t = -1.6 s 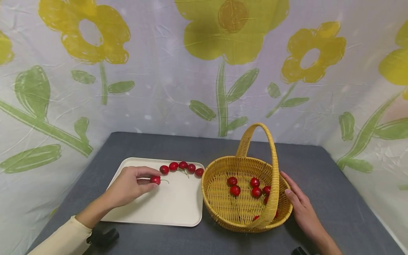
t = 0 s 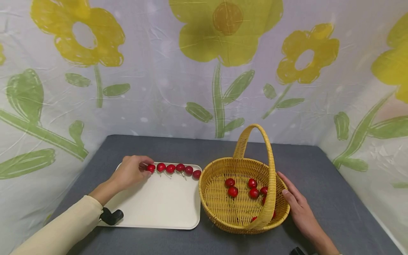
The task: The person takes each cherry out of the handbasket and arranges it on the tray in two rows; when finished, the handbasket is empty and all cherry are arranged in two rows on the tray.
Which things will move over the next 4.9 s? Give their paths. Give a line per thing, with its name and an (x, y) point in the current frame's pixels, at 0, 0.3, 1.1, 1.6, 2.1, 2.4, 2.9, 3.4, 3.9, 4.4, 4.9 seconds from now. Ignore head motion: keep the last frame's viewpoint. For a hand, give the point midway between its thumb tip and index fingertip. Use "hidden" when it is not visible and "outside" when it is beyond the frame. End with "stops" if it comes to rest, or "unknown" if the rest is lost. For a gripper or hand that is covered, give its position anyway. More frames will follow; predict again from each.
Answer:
red cherry: (254, 219) (254, 219) (254, 219) (255, 218) (255, 217) (255, 217) (256, 204) (256, 192) (256, 185) (213, 180) (154, 179)
left hand: (148, 167) (150, 164) (240, 195) (254, 215) (249, 219) (249, 220) (248, 214) (253, 189) (252, 185) (210, 179) (153, 178)

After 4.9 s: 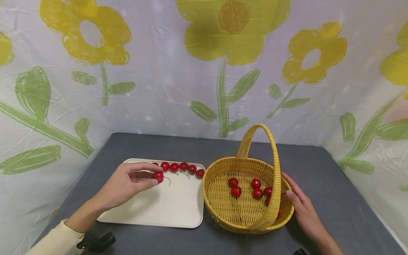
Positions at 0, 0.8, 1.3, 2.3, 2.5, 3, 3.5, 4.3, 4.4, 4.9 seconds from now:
red cherry: (158, 177) (142, 172) (145, 167) stops
red cherry: (236, 191) (236, 191) (236, 191) (236, 191) (236, 191) (236, 191) (236, 191) (237, 198) (237, 198) (250, 195)
left hand: (157, 177) (143, 170) (145, 165) (191, 156) (215, 162) (243, 171) (238, 186) (233, 199) (234, 200) (248, 195)

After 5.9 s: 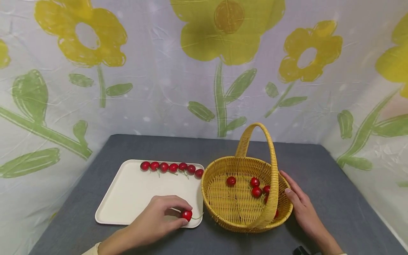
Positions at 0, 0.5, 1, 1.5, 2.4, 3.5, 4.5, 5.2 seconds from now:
red cherry: (186, 215) (193, 213) stops
red cherry: (231, 181) (231, 181) (231, 181) (231, 181) hidden (246, 188) (182, 204) (180, 214)
left hand: (186, 215) (194, 212) (193, 201) (220, 186) (229, 188) (246, 189) (182, 204) (181, 213)

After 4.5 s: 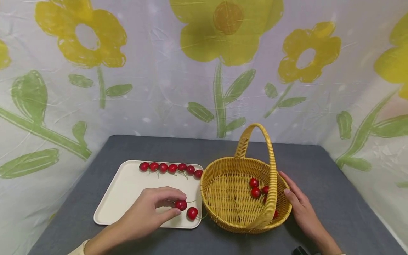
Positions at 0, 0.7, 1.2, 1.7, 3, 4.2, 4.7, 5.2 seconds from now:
red cherry: (181, 205) (179, 215) (181, 213) stops
red cherry: (256, 193) (256, 193) (256, 193) (256, 193) hidden hidden (247, 207) (236, 200)
left hand: (181, 205) (181, 213) (181, 210) (181, 207) (258, 191) (240, 219) (246, 212) (241, 202)

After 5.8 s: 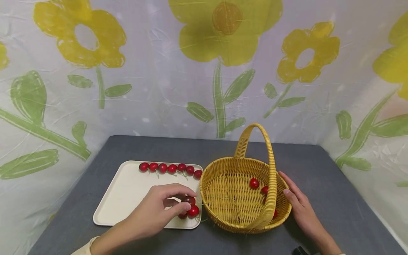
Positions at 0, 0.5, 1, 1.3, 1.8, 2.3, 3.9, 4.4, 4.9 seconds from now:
red cherry: (189, 202) (163, 204) (169, 215) (169, 213) (172, 213) stops
red cherry: (275, 213) (275, 213) (275, 213) (275, 213) (275, 213) (275, 213) hidden (258, 202) (221, 202)
left hand: (190, 200) (164, 204) (170, 215) (169, 214) (172, 212) (176, 199) unknown

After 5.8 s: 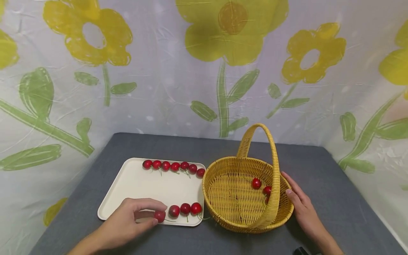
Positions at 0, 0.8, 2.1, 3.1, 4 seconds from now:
red cherry: (268, 200) (268, 200) hidden (262, 203) (235, 194)
left hand: (160, 215) (165, 209) (268, 189) (253, 199) (239, 197)

